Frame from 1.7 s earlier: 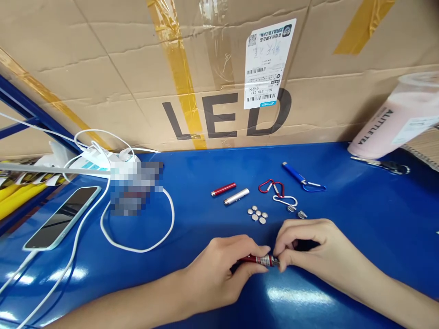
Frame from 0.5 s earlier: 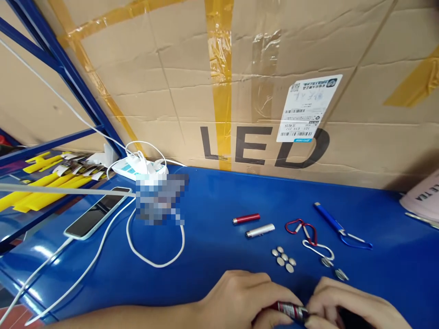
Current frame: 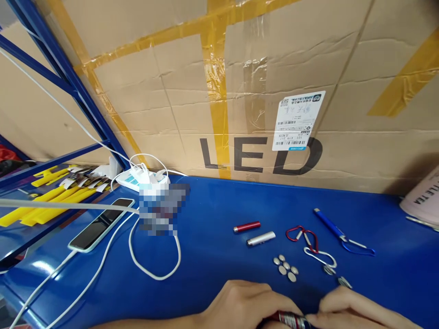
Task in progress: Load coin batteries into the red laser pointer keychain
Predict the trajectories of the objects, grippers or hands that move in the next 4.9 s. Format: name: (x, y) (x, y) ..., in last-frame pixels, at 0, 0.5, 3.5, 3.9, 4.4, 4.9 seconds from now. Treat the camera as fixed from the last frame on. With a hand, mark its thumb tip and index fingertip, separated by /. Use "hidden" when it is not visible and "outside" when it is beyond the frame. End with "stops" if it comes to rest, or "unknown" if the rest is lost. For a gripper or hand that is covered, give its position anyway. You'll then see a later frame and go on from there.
red laser pointer body with label: (285, 319) outside outside outside (286, 318) (286, 313)
silver metal end cap: hidden outside outside outside (304, 325) (306, 313)
left hand: outside/(303, 319) outside outside outside (298, 324)/(309, 318) (300, 324)/(308, 306)

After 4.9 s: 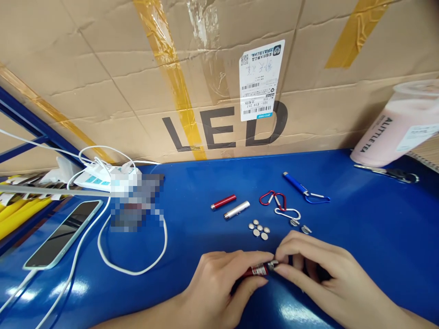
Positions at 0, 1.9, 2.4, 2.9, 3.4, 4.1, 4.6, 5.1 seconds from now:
red laser pointer body with label: (255, 271) (257, 277) (256, 276) (255, 276) (256, 278) (254, 282) (245, 260) (254, 270)
silver metal end cap: (274, 265) hidden (282, 227) (276, 238) (270, 239) stops
silver metal end cap: (306, 229) hidden hidden hidden hidden (271, 254) (275, 258) (272, 270)
left hand: (266, 277)/(274, 259) (272, 283)/(274, 267) (271, 287)/(274, 268) (266, 284)/(276, 267) (266, 287)/(275, 272) (266, 287)/(273, 273) (255, 265)/(260, 247) (264, 274)/(269, 268)

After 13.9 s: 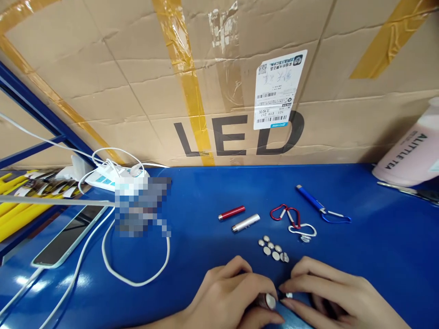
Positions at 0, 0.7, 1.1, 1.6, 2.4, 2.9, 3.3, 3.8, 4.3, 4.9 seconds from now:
red laser pointer body with label: (266, 300) (271, 308) (260, 279) (262, 283) (265, 291) (266, 293) (266, 292) (276, 313) (286, 328) (269, 292)
silver metal end cap: (287, 295) (281, 279) (278, 286) (277, 288) (282, 281) (291, 289) (287, 296) (293, 314) (294, 323) (283, 293)
left hand: (286, 311)/(276, 300) (292, 325)/(282, 310) (264, 282)/(275, 273) (264, 285)/(276, 286) (272, 295)/(279, 292) (274, 298)/(279, 294) (273, 297)/(278, 301) (279, 316)/outside (277, 325)/outside (269, 294)/(294, 291)
right hand: (281, 298)/(279, 295) (286, 285)/(274, 281) (281, 289)/(278, 289) (282, 292)/(277, 290) (289, 287)/(276, 279) (292, 296)/(284, 288) (296, 290)/(282, 293) (289, 321)/(298, 320) outside (282, 300)/(288, 293)

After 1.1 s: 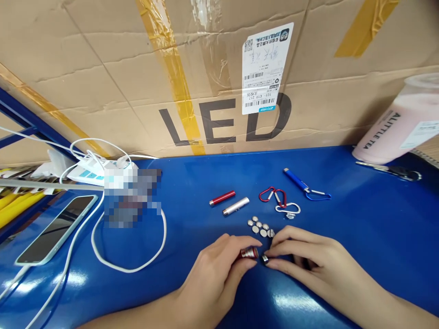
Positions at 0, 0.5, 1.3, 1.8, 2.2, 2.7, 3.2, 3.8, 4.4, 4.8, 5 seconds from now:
red laser pointer body with label: (248, 253) (249, 257) (252, 264) (253, 265) (253, 264) (261, 280) (270, 292) (255, 263) (251, 261) (251, 262) (254, 266)
silver metal end cap: (265, 259) (263, 260) (267, 254) (275, 259) (270, 264) (276, 279) (277, 286) (268, 263) (269, 264) (269, 266) (272, 270)
left hand: (250, 255)/(261, 247) (251, 258)/(262, 258) (259, 266)/(264, 263) (260, 268)/(265, 265) (259, 267)/(264, 271) (264, 283)/(268, 296) (261, 290)/(278, 295) (255, 265)/(277, 260) (258, 264)/(276, 257) (258, 265)/(276, 258) (259, 268)/(274, 265)
right hand: (267, 261)/(264, 262) (268, 263)/(264, 262) (274, 258)/(262, 253) (275, 264)/(269, 259) (278, 258)/(266, 263) (273, 285)/(280, 284) (267, 294)/(281, 299) (267, 269)/(273, 263) (284, 262)/(276, 265) (281, 262)/(273, 266) (279, 264)/(274, 269)

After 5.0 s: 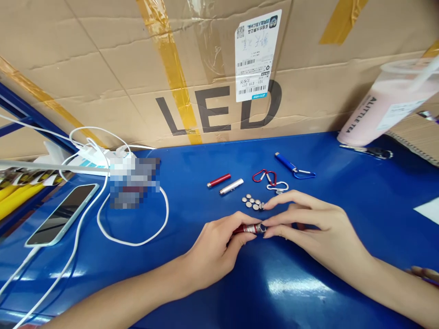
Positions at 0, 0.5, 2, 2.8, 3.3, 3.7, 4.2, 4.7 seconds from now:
red laser pointer body with label: (247, 229) (251, 240) (256, 242) (256, 250) (255, 239) (256, 237) (250, 232) (250, 238)
silver metal end cap: (261, 228) (264, 239) (266, 242) (263, 248) (265, 237) (265, 238) (259, 231) (262, 239)
left hand: (251, 231)/(264, 227) (252, 240)/(255, 250) (255, 240)/(264, 242) (256, 247)/(257, 256) (258, 240)/(269, 231) (254, 236)/(262, 239) (251, 233)/(258, 233) (255, 239)/(256, 247)
right hand: (267, 224)/(263, 228) (259, 235)/(267, 242) (257, 245)/(273, 259) (256, 248)/(276, 274) (255, 238)/(277, 272) (258, 242)/(282, 259) (263, 235)/(261, 230) (262, 233)/(264, 243)

